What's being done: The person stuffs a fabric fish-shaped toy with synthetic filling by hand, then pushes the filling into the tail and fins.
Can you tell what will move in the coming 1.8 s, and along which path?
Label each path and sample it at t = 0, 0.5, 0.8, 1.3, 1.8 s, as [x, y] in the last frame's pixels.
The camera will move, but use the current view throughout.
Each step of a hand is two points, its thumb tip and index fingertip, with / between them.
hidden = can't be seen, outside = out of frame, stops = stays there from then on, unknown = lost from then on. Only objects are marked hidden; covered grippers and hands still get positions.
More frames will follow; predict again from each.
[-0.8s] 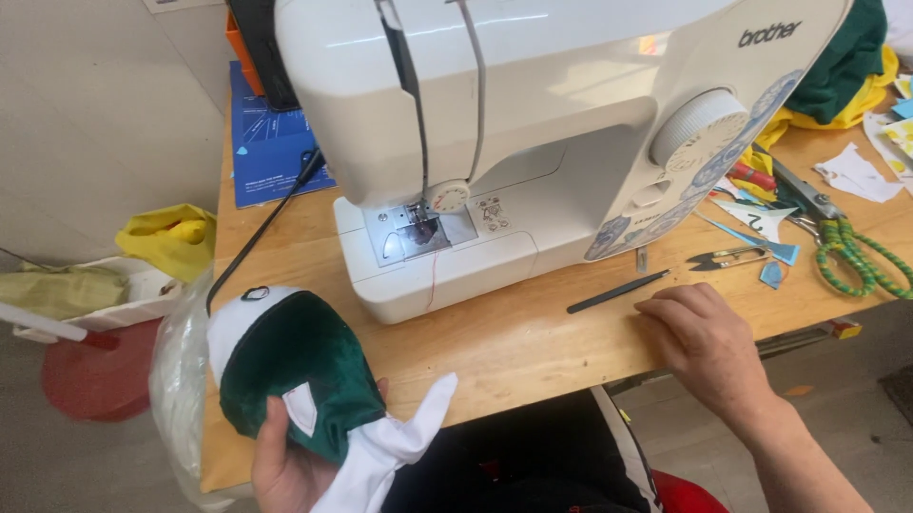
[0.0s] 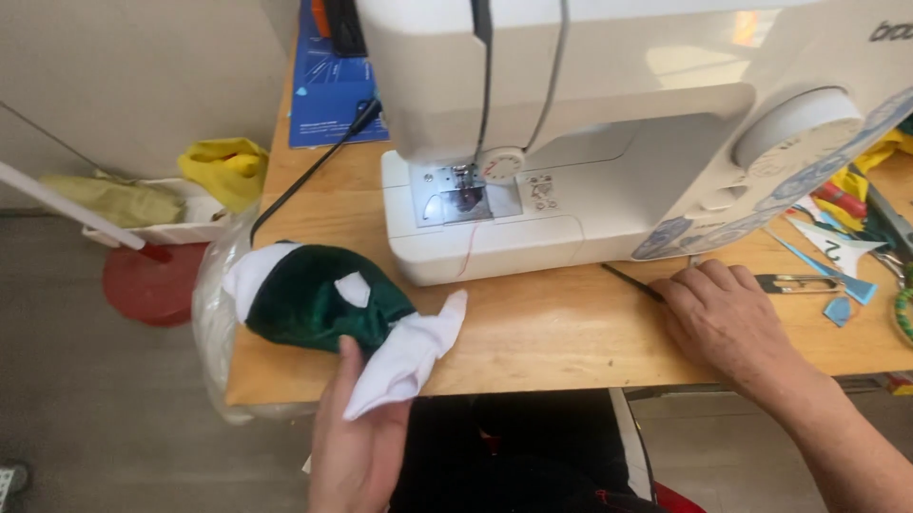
green and white fabric fish toy: [340, 313] [360, 309] [364, 298] [368, 312] [380, 291]
black tweezers: [639, 285] [509, 368] [481, 360] hidden hidden
left hand: [343, 342]/[384, 319] [402, 334]/[438, 324] [437, 353]/[455, 347] [480, 383]/[460, 406] [339, 302]/[305, 255]
right hand: [672, 301]/[659, 284] [552, 384]/[538, 360] [542, 376]/[506, 358] [488, 364]/[452, 314] [446, 331]/[453, 323]

